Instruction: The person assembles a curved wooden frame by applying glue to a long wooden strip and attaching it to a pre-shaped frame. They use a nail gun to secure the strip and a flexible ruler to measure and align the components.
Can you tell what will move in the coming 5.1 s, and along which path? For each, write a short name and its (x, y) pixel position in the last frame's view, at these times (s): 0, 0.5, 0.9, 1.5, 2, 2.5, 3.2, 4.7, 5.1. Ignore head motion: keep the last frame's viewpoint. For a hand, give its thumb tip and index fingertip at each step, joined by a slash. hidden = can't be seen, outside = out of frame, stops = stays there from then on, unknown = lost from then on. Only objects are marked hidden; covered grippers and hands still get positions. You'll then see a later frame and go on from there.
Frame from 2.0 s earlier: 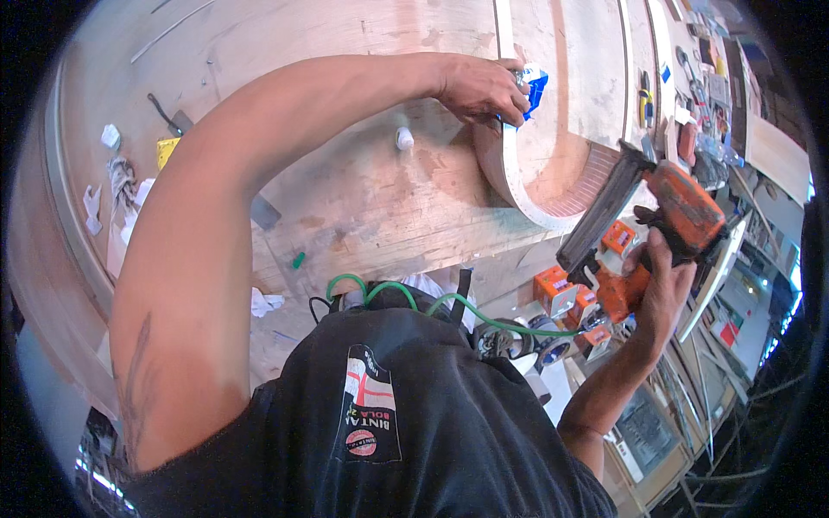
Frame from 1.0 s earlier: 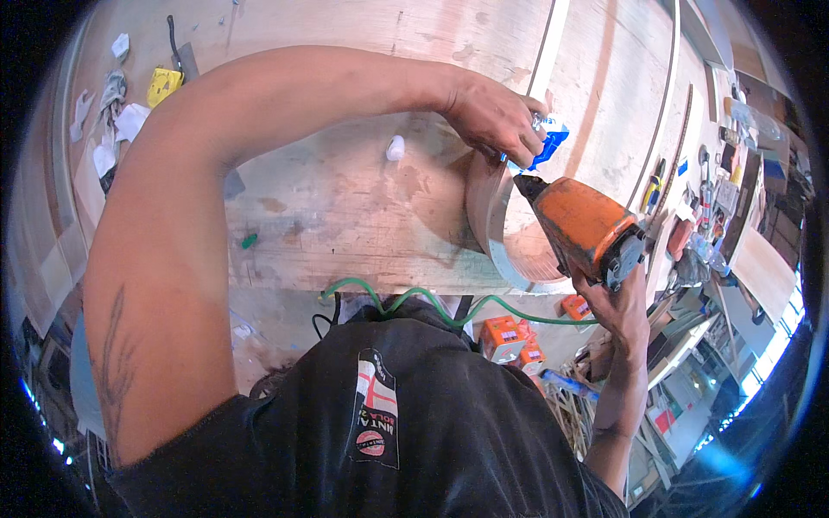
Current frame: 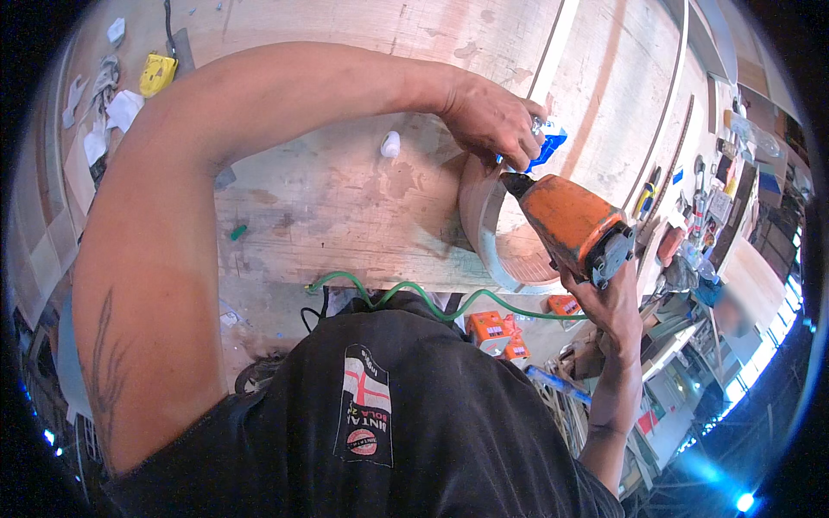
orange pneumatic nail gun: (573, 227) (566, 235) (561, 238) (551, 254) (548, 256) (543, 258) (540, 274) (535, 272) (532, 273)
oval bent wooden frame: (544, 168) (544, 170) (542, 174) (549, 177) (548, 179) (551, 178) (551, 183) stops
left hand: (493, 168)/(509, 169) (496, 167)/(507, 166) (493, 165)/(505, 163) (486, 180)/(504, 166) (478, 180)/(508, 169) stops
right hand: (561, 281)/(574, 234) (558, 293)/(570, 240) (554, 286)/(568, 222) (547, 303)/(562, 241) (539, 304)/(562, 234) (549, 304)/(560, 242) (543, 313)/(552, 257) (544, 316)/(553, 250) (541, 312)/(551, 248)

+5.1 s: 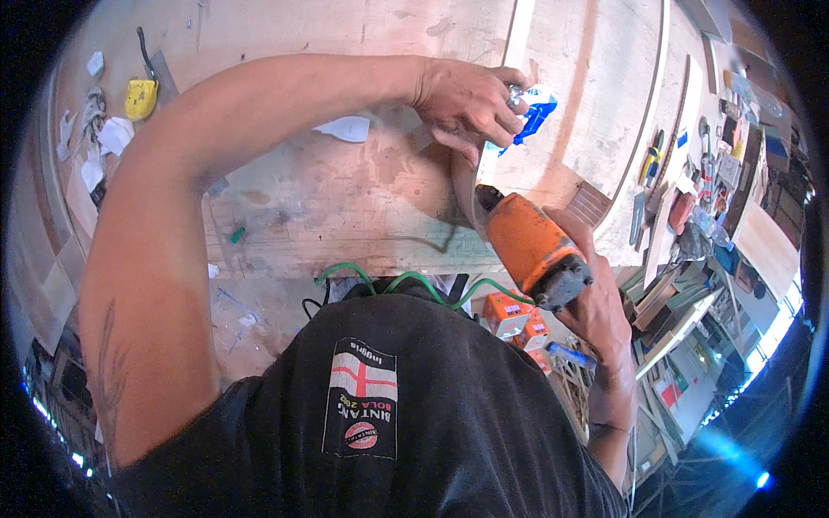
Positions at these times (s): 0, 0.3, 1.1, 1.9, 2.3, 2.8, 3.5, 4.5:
orange pneumatic nail gun: (532, 247) (602, 299) (536, 405) (612, 325) (317, 180) (234, 133) (229, 140) (229, 140)
oval bent wooden frame: (544, 155) (555, 136) (572, 92) (606, 63) (606, 63) (606, 63) (606, 63) outside
green coiled air hose: (425, 284) (425, 284) (425, 284) (425, 284) (271, 275) (267, 234) (236, 263) (252, 260)
left hand: (466, 158)/(501, 145) (464, 139)/(494, 136) (474, 213)/(479, 201) (421, 257)/(405, 259) (331, 282)/(329, 274) (263, 256)/(266, 254) (243, 263)/(230, 261) outside
right hand: (545, 287)/(549, 219) (560, 322)/(586, 288) (530, 384)/(544, 376) (616, 287)/(623, 251) (317, 134)/(321, 104) (240, 108)/(241, 98) (687, 186)/(674, 163) outside

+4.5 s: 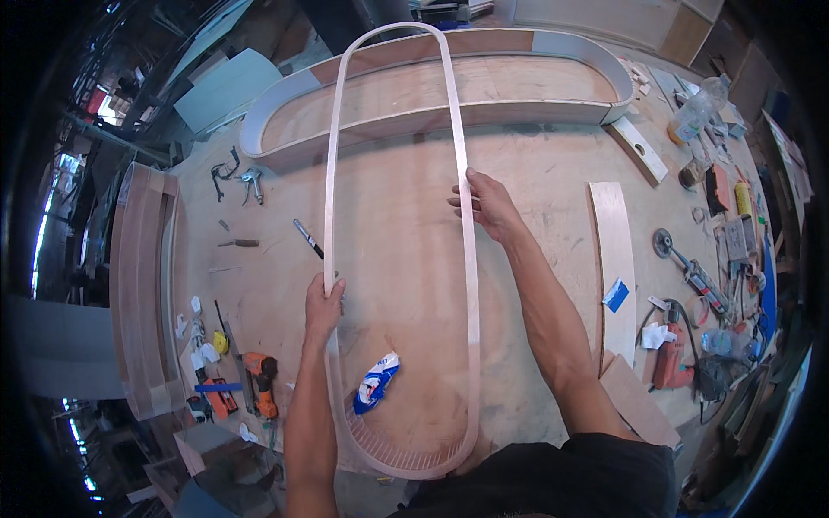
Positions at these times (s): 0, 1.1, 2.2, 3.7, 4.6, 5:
oval bent wooden frame: (399, 246) (440, 315) (420, 327) (388, 342) (395, 361) (395, 361)
left hand: (344, 281)/(338, 277) (314, 238)/(305, 221) (412, 274)/(424, 267) (322, 272)/(323, 256) (383, 474)/(382, 483) (453, 494)/(437, 508)
right hand: (472, 171)/(462, 179) (650, 165)/(627, 141) (455, 424)/(440, 415) (333, 428)/(328, 426) (621, 413)/(655, 377) (634, 415)/(660, 381)

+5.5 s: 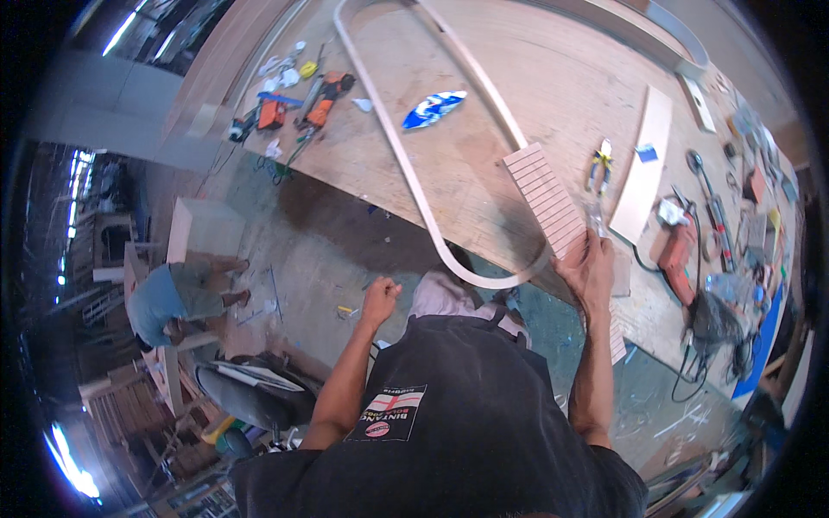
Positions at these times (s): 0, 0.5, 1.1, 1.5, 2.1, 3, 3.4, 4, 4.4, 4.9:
kerf-cut plywood strip: (567, 240) (489, 183) (460, 115) (447, 101) (447, 101) (447, 101) (447, 101) (461, 131) stops
blue and white glue pouch: (434, 110) (434, 110) (434, 110) (405, 98) (464, 154) (393, 143) (417, 123) (438, 124) (432, 88) (441, 99)
left hand: (400, 288)/(391, 292) (353, 228)/(356, 231) (337, 240)/(337, 239) (340, 237)/(335, 239) (369, 195)/(362, 199) (407, 145)/(425, 134) (419, 103)/(422, 95) (431, 96)/(429, 94) stops
right hand: (556, 262)/(589, 229) (494, 210)/(531, 193) (463, 132)/(500, 115) (408, 109)/(436, 107) (458, 155)/(463, 147) (392, 145)/(401, 146) (423, 116)/(429, 124) (440, 116)/(448, 126) (434, 95)/(450, 102) (448, 106)/(458, 110)

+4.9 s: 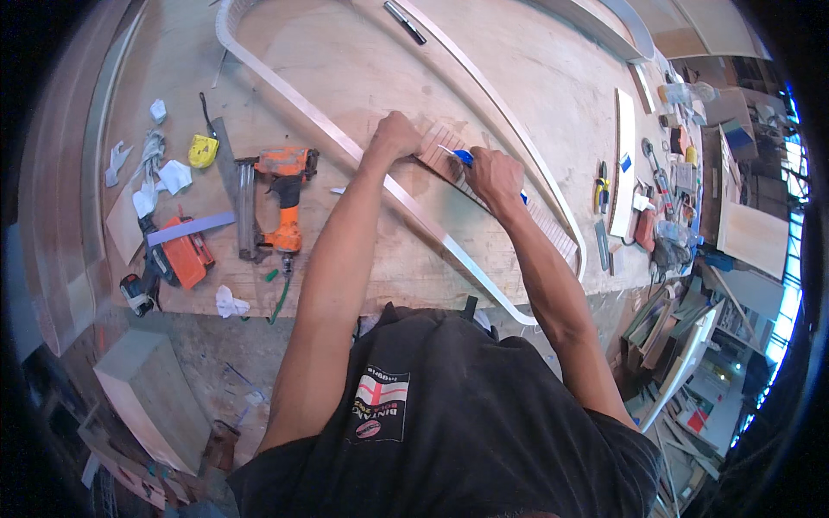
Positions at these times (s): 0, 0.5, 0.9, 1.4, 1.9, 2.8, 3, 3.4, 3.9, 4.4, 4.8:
blue and white glue pouch: (471, 162) (542, 233) (559, 243) (450, 163) (530, 235) (466, 153) (496, 173) (551, 232) (553, 257) (558, 260) (502, 208)
right hand: (468, 163)/(478, 164) (546, 232)/(548, 237) (555, 241)/(560, 245) (458, 166)/(458, 165) (534, 235)/(535, 236) (473, 156)/(473, 155) (501, 175)/(502, 176) (558, 234)/(557, 236) (558, 260)/(561, 261) (558, 264)/(561, 268) (493, 204)/(499, 206)

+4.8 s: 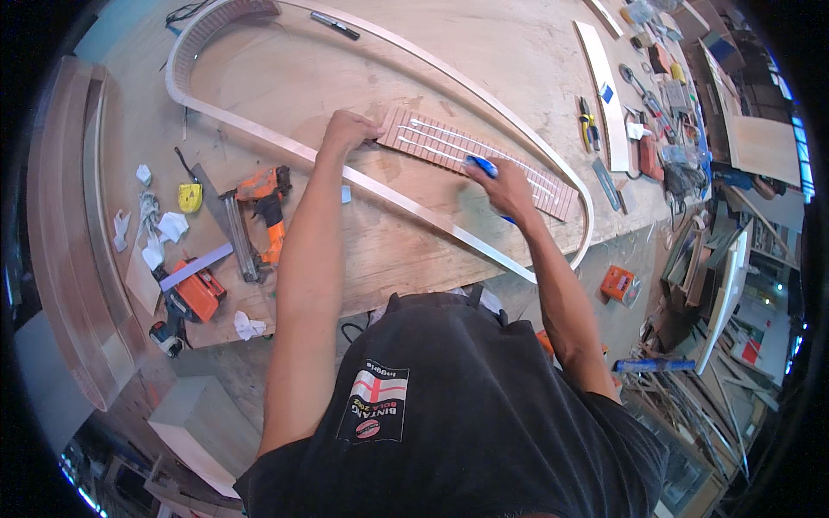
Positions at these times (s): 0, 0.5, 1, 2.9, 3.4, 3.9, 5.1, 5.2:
blue and white glue pouch: (487, 171) (408, 113) (450, 137) (624, 237) (603, 203) (340, 171) (181, 235) (181, 235)
right hand: (473, 170)/(482, 170) (415, 120)/(423, 118) (451, 140)/(464, 143) (636, 228)/(632, 220) (613, 187)/(608, 179) (353, 140)/(349, 134) (307, 231)/(325, 209) (312, 230)/(331, 207)

